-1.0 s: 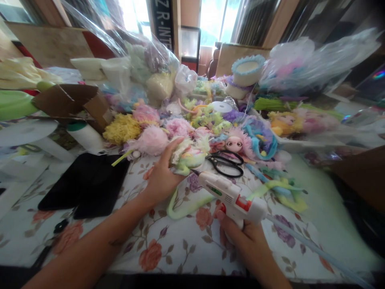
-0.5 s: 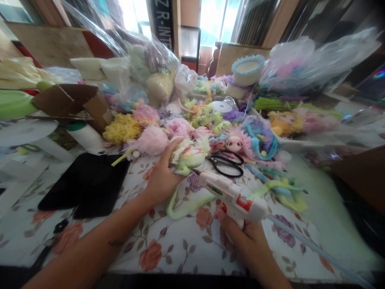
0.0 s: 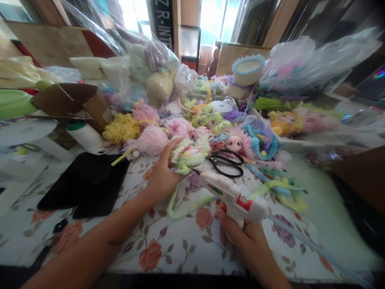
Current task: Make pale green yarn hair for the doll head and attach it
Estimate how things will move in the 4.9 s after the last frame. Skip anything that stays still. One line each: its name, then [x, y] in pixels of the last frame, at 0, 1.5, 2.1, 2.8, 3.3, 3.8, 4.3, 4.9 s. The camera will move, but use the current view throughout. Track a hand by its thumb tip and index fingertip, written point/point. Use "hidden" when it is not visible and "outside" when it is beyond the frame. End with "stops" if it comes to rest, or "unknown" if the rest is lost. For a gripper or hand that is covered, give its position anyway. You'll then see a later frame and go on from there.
right hand: [217, 214]/[222, 234] [218, 212]/[220, 229] [218, 210]/[221, 227] [219, 210]/[225, 236] [221, 207]/[220, 219] [221, 207]/[222, 225] [221, 206]/[220, 216] [221, 206]/[221, 220]

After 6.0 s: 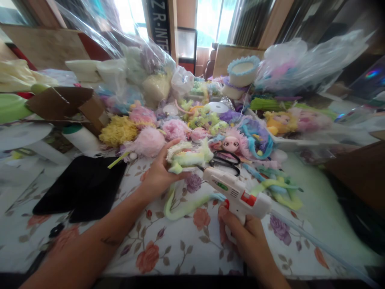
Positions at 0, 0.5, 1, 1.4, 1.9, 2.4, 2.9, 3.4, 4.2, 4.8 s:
right hand: [219, 205]/[219, 222] [219, 207]/[221, 227] [222, 206]/[215, 215] [221, 205]/[219, 221] [220, 207]/[219, 219] [220, 207]/[219, 221] [221, 204]/[216, 213] [220, 207]/[218, 220] stops

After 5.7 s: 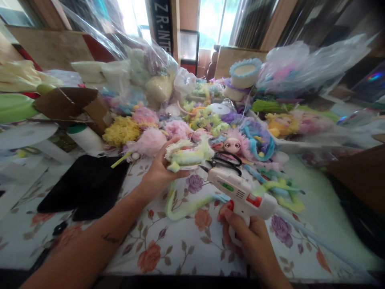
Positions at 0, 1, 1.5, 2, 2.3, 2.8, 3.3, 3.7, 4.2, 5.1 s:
white hot glue gun: [241, 197] [293, 190] [340, 176] [335, 181] stops
round yarn-wrapped doll piece with white base: [189, 155] [183, 153] [188, 157] [183, 155] [184, 156] [189, 159] [190, 155] [191, 154] [185, 151] [172, 143]
pale green and blue chunky yarn strand: [190, 208] [190, 208] [190, 208] [190, 208] [190, 208] [190, 209] [191, 210] [191, 210] [189, 210] [202, 180]
left hand: [192, 173]/[179, 138] [189, 163]/[179, 143] [193, 165]/[181, 141] [190, 166]/[174, 138] [187, 160]/[175, 141] [191, 166]/[180, 143] [177, 175]/[179, 137] [184, 172]/[180, 137] [185, 166]/[171, 133] [175, 156]/[165, 129]
right hand: [223, 206]/[222, 221] [265, 197]/[256, 199] [322, 180]/[327, 188] [324, 194]/[335, 204] [225, 200]/[220, 196] [194, 180]/[185, 178] [198, 176]/[189, 170] [200, 176]/[192, 171] [194, 179]/[186, 171] [200, 169]/[196, 166]

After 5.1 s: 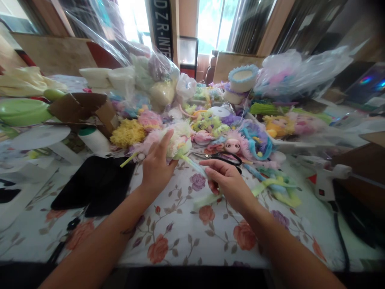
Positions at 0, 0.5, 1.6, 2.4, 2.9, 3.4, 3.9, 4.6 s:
round yarn-wrapped doll piece with white base: [177, 144] [172, 142] [190, 156] [198, 168] stops
pale green and blue chunky yarn strand: [206, 177] [222, 170] [220, 168] [217, 179] [217, 181] [217, 181] [219, 184] [216, 180]
left hand: [179, 156]/[171, 131] [178, 153]/[160, 127] [194, 170]/[187, 139] [202, 182]/[197, 150] [203, 182]/[197, 150] stops
right hand: [203, 166]/[199, 165] [255, 165]/[262, 176] [205, 164]/[210, 172] [213, 166]/[224, 178] stops

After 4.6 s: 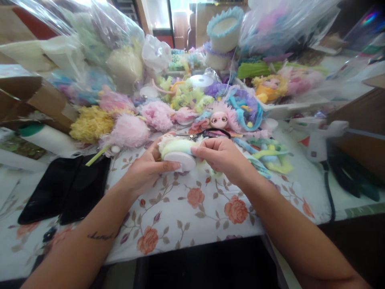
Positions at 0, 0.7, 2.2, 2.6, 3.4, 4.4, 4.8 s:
round yarn-wrapped doll piece with white base: [177, 153] [177, 152] [176, 145] [176, 144] [173, 144] [172, 149] [174, 150]
pale green and blue chunky yarn strand: [203, 161] [201, 161] [208, 162] [213, 166] [236, 159] [231, 163] [232, 163]
left hand: [182, 163]/[175, 132] [181, 162]/[173, 132] [179, 162]/[165, 123] [179, 162]/[162, 122] [180, 161]/[160, 123] [182, 159]/[163, 125] [183, 163]/[167, 129]
right hand: [191, 148]/[206, 161] [190, 150]/[205, 160] [188, 153]/[209, 158] [197, 149]/[207, 148] [190, 157]/[184, 151] [184, 165]/[175, 154] [186, 165]/[181, 158]

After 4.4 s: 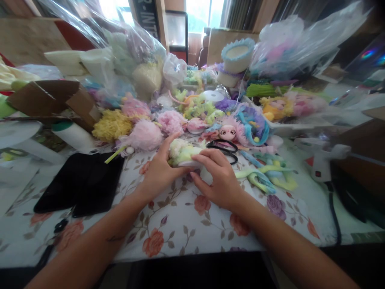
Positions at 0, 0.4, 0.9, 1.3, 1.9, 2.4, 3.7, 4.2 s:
round yarn-wrapped doll piece with white base: [186, 155] [188, 157] [186, 156] [186, 156] [188, 155] [189, 154] [191, 151] [206, 161]
pale green and blue chunky yarn strand: [241, 173] [241, 174] [240, 175] [240, 175] [243, 174] [245, 173] [256, 175] [256, 175]
left hand: [194, 166]/[179, 133] [195, 169]/[183, 137] [194, 168]/[181, 135] [195, 167]/[179, 134] [197, 167]/[178, 135] [197, 165]/[177, 134] [191, 159]/[175, 132] [207, 175]/[187, 136]
right hand: [196, 171]/[190, 160] [198, 171]/[194, 164] [192, 177]/[185, 163] [194, 172]/[191, 162] [200, 169]/[199, 160] [206, 166]/[205, 159] [202, 169]/[220, 131] [204, 176]/[214, 141]

